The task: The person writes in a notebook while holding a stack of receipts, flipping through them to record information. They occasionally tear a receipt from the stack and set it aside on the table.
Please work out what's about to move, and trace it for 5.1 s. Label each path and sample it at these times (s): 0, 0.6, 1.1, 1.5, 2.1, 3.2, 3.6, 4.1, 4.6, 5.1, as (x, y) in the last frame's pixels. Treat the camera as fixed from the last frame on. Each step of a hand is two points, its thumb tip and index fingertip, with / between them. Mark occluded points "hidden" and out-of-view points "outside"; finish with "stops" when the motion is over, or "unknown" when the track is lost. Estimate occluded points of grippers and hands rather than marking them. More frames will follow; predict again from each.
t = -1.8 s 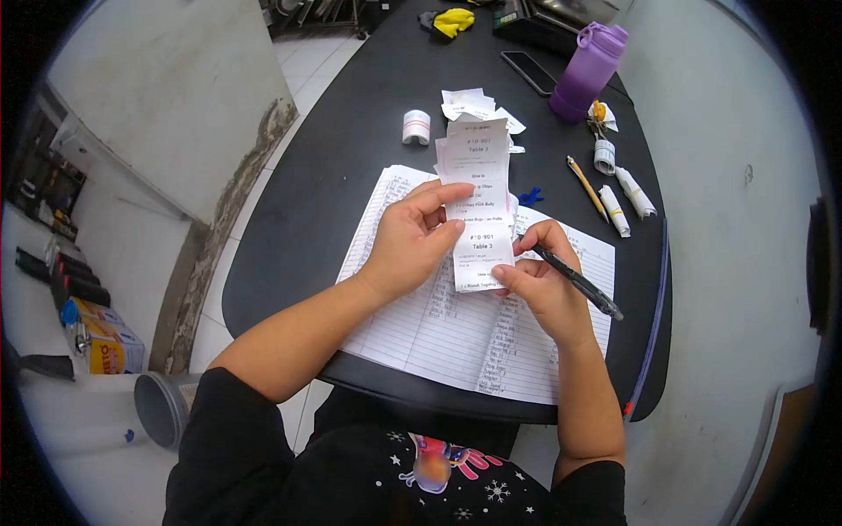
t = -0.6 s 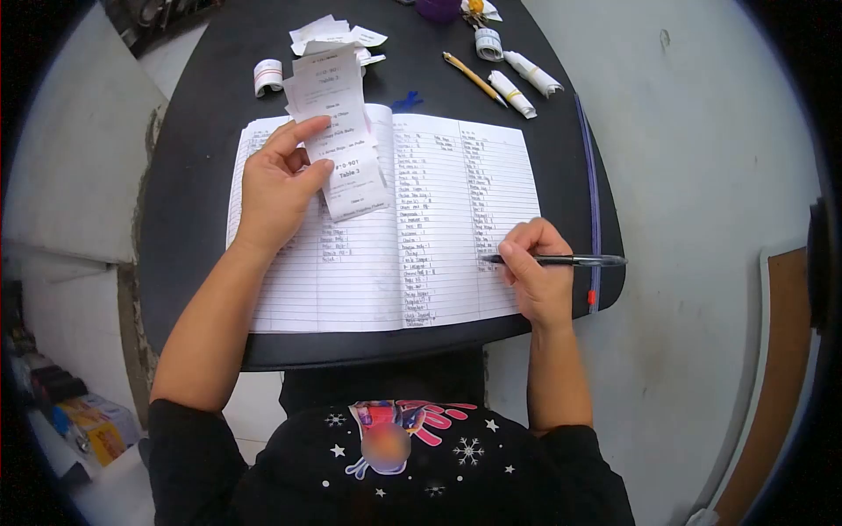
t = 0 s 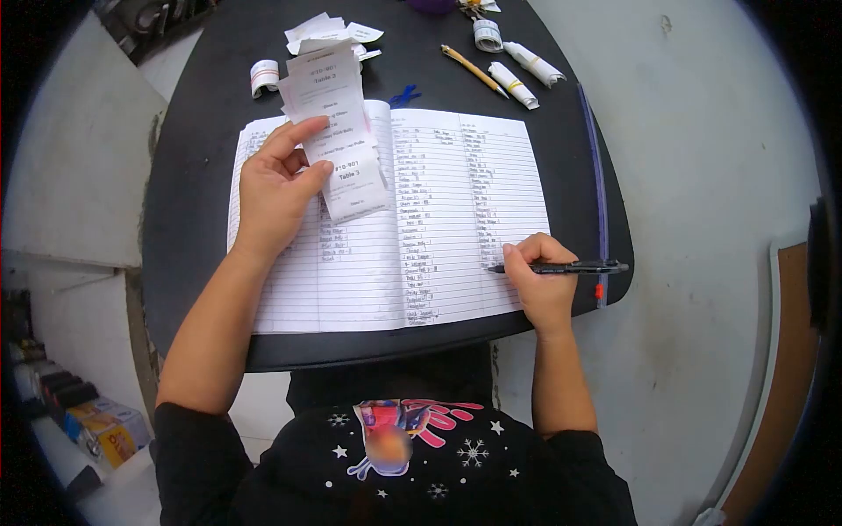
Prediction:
black pen: (559, 268) (557, 270) (561, 269) (563, 269) (563, 269) (567, 266) (570, 267) (575, 264) (453, 177) (430, 190)
right hand: (505, 249)/(518, 268) (504, 251)/(517, 271) (507, 250)/(521, 271) (508, 251)/(522, 271) (511, 249)/(524, 271) (517, 247)/(528, 269) (522, 246)/(535, 269) (528, 241)/(536, 259) (395, 169)/(419, 149) (376, 190)/(400, 161)

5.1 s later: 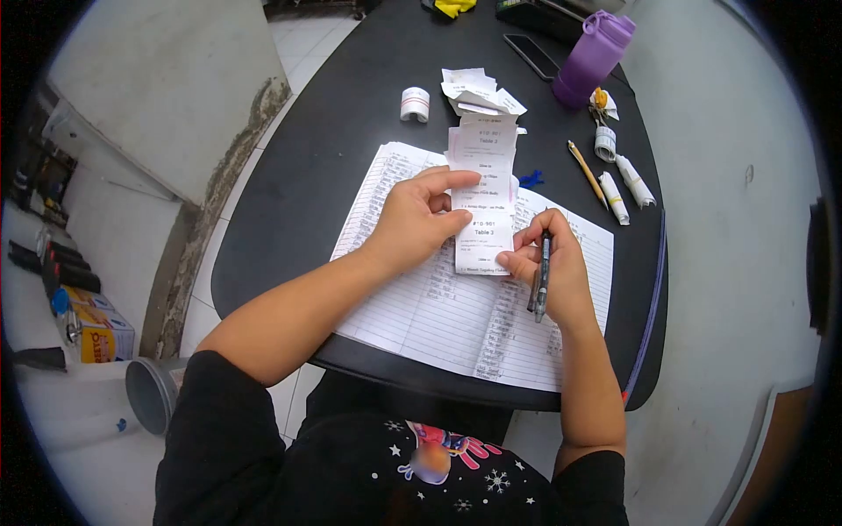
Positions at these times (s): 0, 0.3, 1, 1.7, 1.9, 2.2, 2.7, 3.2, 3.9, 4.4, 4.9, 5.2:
black pen: (543, 274) (521, 289) (552, 249) (578, 273) (595, 270) (597, 267) (560, 273) (576, 256) (520, 280) (519, 283) (570, 304) (587, 297)
stack of receipts: (482, 199) (484, 202) (517, 232) (525, 260) (527, 272) (518, 272) (513, 256) (556, 248) (516, 344) (507, 340) stops
long white printed receipt: (484, 195) (481, 199) (504, 240) (503, 265) (508, 276) (511, 279) (489, 256) (523, 238) (482, 287) (474, 278) (531, 264) (541, 263)
left hand: (463, 218)/(474, 184) (463, 222)/(475, 192) (476, 243)/(495, 229) (495, 244)/(505, 198) (495, 247)/(504, 197) (492, 241)/(497, 195) (483, 231)/(474, 234) (489, 306)/(521, 245) (453, 344)/(461, 301) (423, 283)/(423, 284) (472, 305)/(494, 297) (503, 310)/(506, 294)
right hand: (501, 257)/(529, 241) (503, 275)/(505, 250) (530, 230)/(551, 218) (534, 232)/(531, 228) (544, 235)/(530, 223) (548, 235)/(529, 217) (528, 228)/(528, 233) (553, 215)/(548, 217) (506, 257)/(517, 263) (511, 253)/(521, 256) (536, 263)/(520, 245) (549, 250)/(534, 248)

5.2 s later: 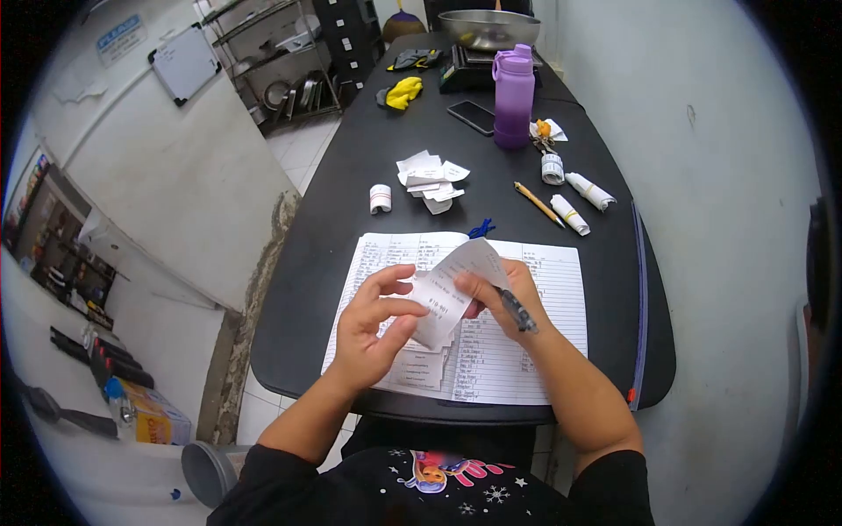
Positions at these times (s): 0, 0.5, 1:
black pen: (512, 305) (538, 283) (527, 284)
long white printed receipt: (451, 289) (424, 259) (424, 154)
left hand: (420, 327)/(425, 317) (410, 284)/(418, 244) (418, 161)/(416, 152)
right hand: (456, 278)/(454, 281) (487, 250)/(482, 262) (486, 249)/(484, 262)

